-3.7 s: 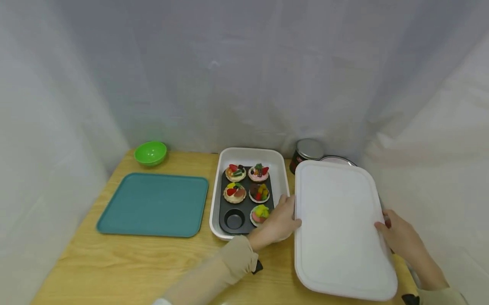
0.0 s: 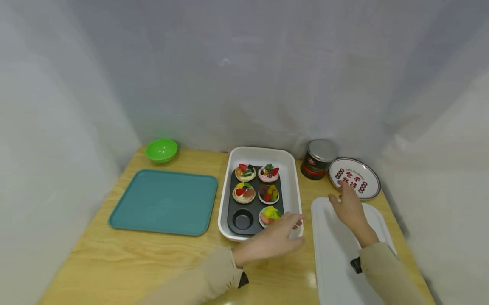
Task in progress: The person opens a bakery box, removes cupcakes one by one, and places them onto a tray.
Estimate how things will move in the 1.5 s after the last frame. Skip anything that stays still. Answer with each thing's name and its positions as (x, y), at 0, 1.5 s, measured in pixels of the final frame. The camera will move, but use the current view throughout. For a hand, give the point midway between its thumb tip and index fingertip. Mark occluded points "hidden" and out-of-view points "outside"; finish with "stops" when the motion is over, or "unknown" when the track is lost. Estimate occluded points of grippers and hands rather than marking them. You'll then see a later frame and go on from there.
left hand: (298, 225) (244, 172)
right hand: (326, 187) (285, 178)

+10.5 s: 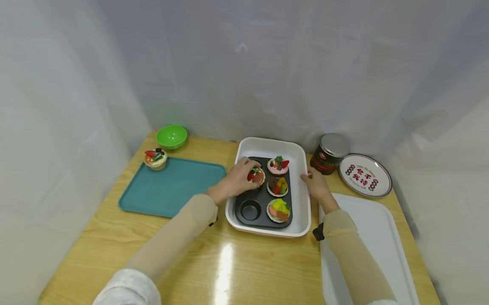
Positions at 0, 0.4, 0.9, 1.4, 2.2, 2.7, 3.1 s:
cream cupcake with red, yellow and brown toppings: (255, 176) (250, 169) (229, 158) (201, 156) (184, 162) stops
left hand: (254, 174) (249, 167) (229, 156) (201, 153) (184, 157) (181, 157) (185, 152)

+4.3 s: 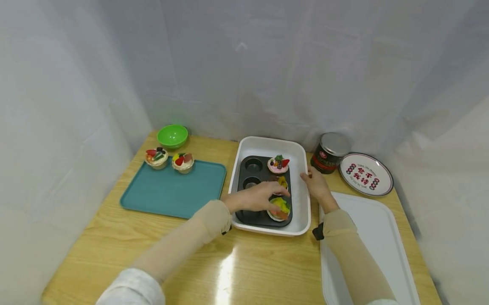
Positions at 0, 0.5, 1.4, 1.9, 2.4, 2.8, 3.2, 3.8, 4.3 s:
cupcake with yellow and green fruit: (279, 209) (280, 209) (281, 210) (282, 206) (278, 189) (259, 169) (231, 157) (212, 160) (211, 162)
left hand: (278, 201) (278, 209) (276, 210) (279, 206) (275, 188) (255, 167) (227, 155) (210, 158) (208, 161)

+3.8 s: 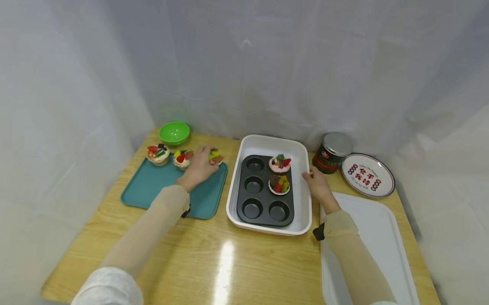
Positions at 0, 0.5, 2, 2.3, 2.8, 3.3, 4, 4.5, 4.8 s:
chocolate cupcake with red and orange fruit: (279, 184) (279, 184) (279, 184) (282, 184) (282, 185) (282, 184) (282, 176) (281, 173) (273, 165)
left hand: (211, 156) (209, 158) (279, 175) (279, 180) (278, 185) (276, 185) (278, 177) (277, 171) (271, 165)

